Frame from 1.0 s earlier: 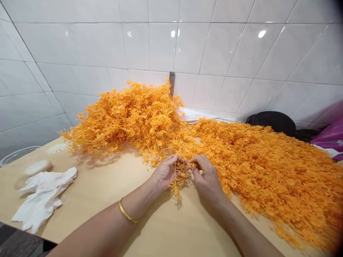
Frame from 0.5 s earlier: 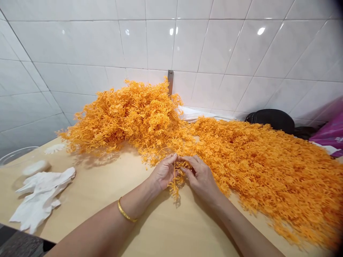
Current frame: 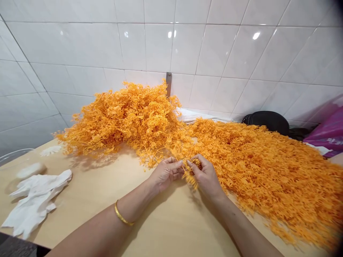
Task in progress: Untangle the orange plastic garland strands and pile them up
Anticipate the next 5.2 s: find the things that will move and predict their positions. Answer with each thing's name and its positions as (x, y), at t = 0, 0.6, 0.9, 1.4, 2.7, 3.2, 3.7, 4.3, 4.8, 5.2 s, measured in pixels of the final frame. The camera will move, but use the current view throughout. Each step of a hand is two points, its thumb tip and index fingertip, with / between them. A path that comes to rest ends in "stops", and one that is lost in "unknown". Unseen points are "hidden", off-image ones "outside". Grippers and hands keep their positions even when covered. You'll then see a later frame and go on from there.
short orange plastic garland strand: (189, 173) (181, 179) (181, 181) (175, 176) (176, 170) (183, 172) (178, 171) (177, 180) (174, 170) (174, 170)
left hand: (183, 162)/(179, 163) (186, 168)/(181, 173) (187, 171)/(184, 173) (181, 163)/(178, 163) (176, 157)/(174, 161) (180, 159)/(176, 162) (173, 155)/(172, 158) (179, 161)/(173, 164) (169, 153)/(169, 157) (169, 153)/(170, 156)
right hand: (189, 161)/(190, 166) (189, 160)/(188, 163) (185, 165)/(185, 169) (201, 152)/(204, 159) (196, 158)/(194, 158) (187, 161)/(190, 169) (193, 161)/(190, 160) (180, 187)/(190, 190) (185, 182)/(192, 188) (173, 179)/(181, 184)

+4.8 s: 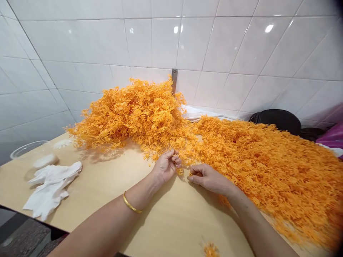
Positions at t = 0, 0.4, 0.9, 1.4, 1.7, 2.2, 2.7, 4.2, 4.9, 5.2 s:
short orange plastic garland strand: (179, 166) (179, 166) (172, 149) (169, 152) (165, 140) (154, 198) hidden hidden hidden hidden
small orange plastic sprig: (211, 250) (211, 250) (211, 250) (189, 222) hidden hidden hidden hidden hidden hidden
long orange plastic garland strand: hidden hidden hidden hidden hidden (173, 171) (173, 171) (155, 197) (173, 187) (180, 190)
left hand: (174, 149)/(174, 153) (174, 149)/(175, 152) (173, 147)/(175, 154) (168, 145)/(172, 151) (162, 134)/(168, 140) (161, 198)/(154, 214) (158, 228)/(152, 226) (145, 172)/(142, 174) (173, 154)/(170, 156) (185, 160)/(183, 160)
right hand: (190, 178)/(197, 183) (178, 174)/(185, 179) (187, 193)/(200, 195) (195, 223)/(195, 228) (200, 169)/(200, 168) (207, 157)/(204, 153) (194, 156)/(197, 160) (172, 182)/(170, 185) (189, 160)/(182, 153) (185, 159)/(180, 163)

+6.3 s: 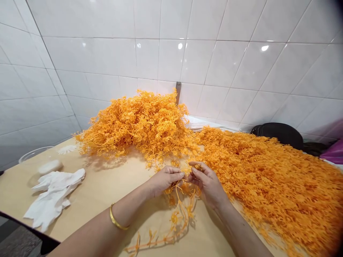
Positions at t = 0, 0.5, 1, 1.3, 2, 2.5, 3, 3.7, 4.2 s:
long orange plastic garland strand: (181, 206) (175, 204) (174, 197) (176, 188) (178, 182) (174, 192) (175, 191) (172, 199) (176, 181)
left hand: (187, 175)/(185, 184) (183, 174)/(181, 181) (170, 153)/(181, 165) (169, 152)/(174, 148) (182, 167)/(180, 171) (191, 182)/(188, 188) (188, 180)/(183, 184) (192, 189)/(184, 192) (171, 157)/(171, 162)
right hand: (192, 167)/(190, 164) (206, 160)/(207, 164) (185, 176)/(184, 179) (181, 178)/(182, 186) (199, 165)/(197, 169) (188, 169)/(188, 178) (208, 160)/(209, 168) (181, 172)/(186, 183) unknown

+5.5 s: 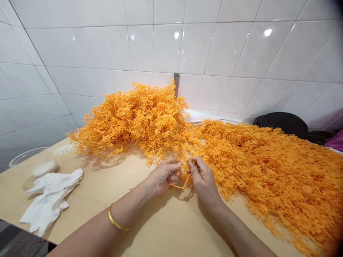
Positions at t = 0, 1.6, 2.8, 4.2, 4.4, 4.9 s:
long orange plastic garland strand: (182, 180) (181, 179) (184, 174) (201, 203) (201, 191) (178, 180)
left hand: (183, 164)/(180, 165) (186, 162)/(180, 169) (178, 156)/(173, 164) (211, 240)/(217, 219) (196, 188)/(204, 174) (170, 150)/(170, 155)
right hand: (190, 163)/(188, 169) (187, 167)/(186, 161) (278, 146)/(275, 141) (194, 171)/(198, 172) (198, 163)/(201, 162) (182, 164)/(184, 162)

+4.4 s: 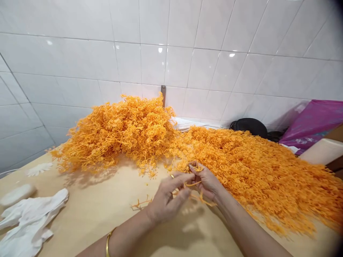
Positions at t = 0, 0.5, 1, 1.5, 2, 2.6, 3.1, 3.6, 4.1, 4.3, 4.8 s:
long orange plastic garland strand: (193, 191) (172, 186) (176, 187) (176, 188) (180, 193) (180, 195) (185, 192) (178, 201) (176, 202) (176, 203) (173, 205)
left hand: (189, 189)/(195, 175) (163, 158)/(163, 162) (170, 165)/(169, 165) (175, 168)/(167, 172) (174, 169)/(167, 174) (175, 170)/(169, 174) (178, 172)/(177, 174) (180, 177)/(179, 177) (181, 175)/(179, 180) (181, 175)/(176, 182) (184, 180)/(178, 184)
right hand: (188, 167)/(191, 166) (175, 169)/(176, 168) (183, 162)/(182, 156) (196, 156)/(196, 162) (181, 169)/(181, 165) (181, 170)/(180, 166) (186, 164)/(185, 163) (185, 164)/(186, 164) (177, 171)/(176, 171) (182, 165)/(183, 173) (176, 175)/(177, 176)

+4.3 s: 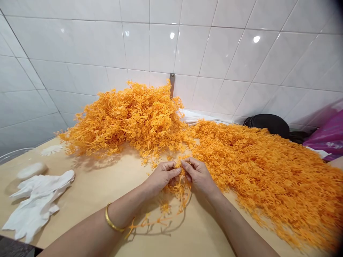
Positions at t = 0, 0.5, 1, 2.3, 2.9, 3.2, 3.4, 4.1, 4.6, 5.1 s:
long orange plastic garland strand: (176, 197) (173, 199) (173, 192) (172, 183) (169, 190) stops
left hand: (184, 170)/(178, 176) (187, 175)/(180, 178) (181, 167)/(175, 173) (168, 153)/(165, 160) (176, 161)/(173, 163) (174, 158)/(172, 162) (174, 159)/(171, 163) (172, 158)/(169, 161) (170, 156)/(168, 160) unknown
right hand: (185, 160)/(186, 167) (179, 169)/(179, 170) (225, 146)/(226, 148) (193, 161)/(191, 156) (180, 173)/(171, 163) (180, 172)/(170, 165) (180, 174)/(170, 169) (181, 164)/(179, 169) (180, 167)/(177, 165) (176, 175)/(170, 174)

